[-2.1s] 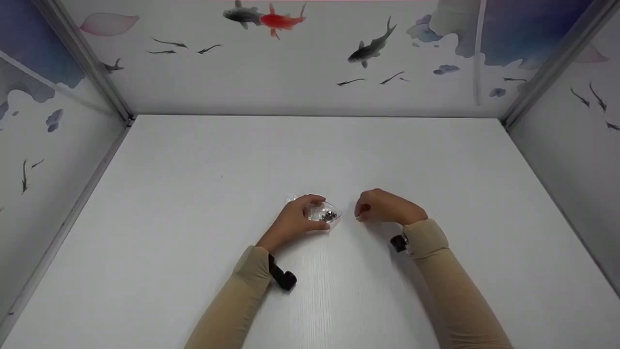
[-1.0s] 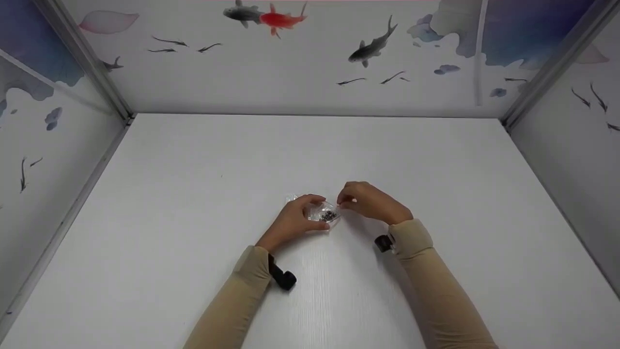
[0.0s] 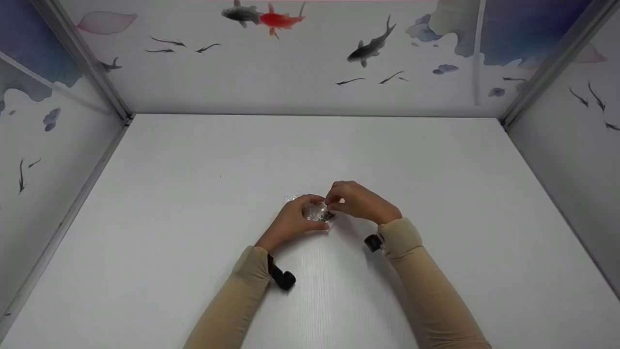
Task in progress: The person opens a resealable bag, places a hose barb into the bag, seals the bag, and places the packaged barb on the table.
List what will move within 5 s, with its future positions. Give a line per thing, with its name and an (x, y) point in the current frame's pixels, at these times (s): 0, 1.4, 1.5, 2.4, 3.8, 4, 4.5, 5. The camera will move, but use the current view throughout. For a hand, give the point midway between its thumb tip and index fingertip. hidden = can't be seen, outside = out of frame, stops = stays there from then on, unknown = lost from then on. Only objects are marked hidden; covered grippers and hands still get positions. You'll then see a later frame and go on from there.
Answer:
clear resealable bag with metal parts: (317, 212) (321, 218) (322, 217) (317, 222) (316, 223) (317, 216) (325, 206) (329, 203)
left hand: (332, 214) (326, 198) (326, 198) (326, 204) (319, 197) (318, 191) (316, 182) (318, 180)
right hand: (332, 210) (342, 222) (342, 226) (342, 230) (347, 212) (350, 203) (354, 186) (358, 184)

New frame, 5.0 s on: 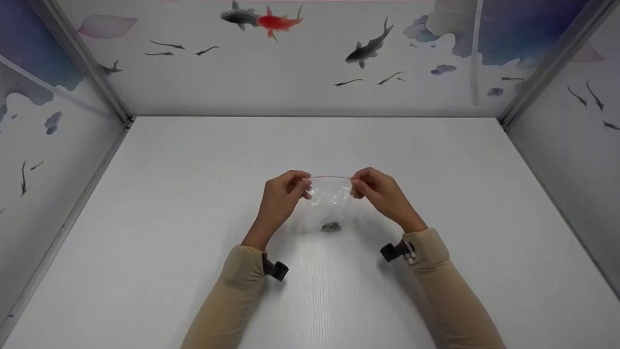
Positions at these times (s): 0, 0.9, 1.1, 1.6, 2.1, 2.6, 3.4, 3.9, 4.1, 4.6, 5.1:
left hand: (316, 181) (314, 183) (315, 183) (320, 185) (320, 185) (325, 186) (327, 188) (330, 188) (330, 188) (330, 188) (325, 185)
right hand: (356, 185) (355, 185) (355, 185) (350, 189) (350, 188) (347, 189) (341, 191) (338, 191) (338, 191) (335, 192) (343, 189)

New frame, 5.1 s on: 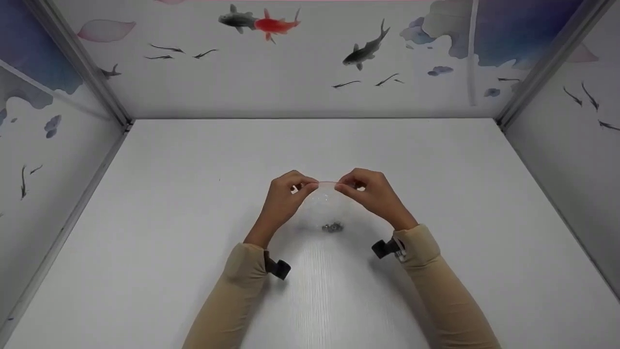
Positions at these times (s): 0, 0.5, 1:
left hand: (323, 186) (313, 176) (308, 171)
right hand: (341, 190) (348, 180) (345, 173)

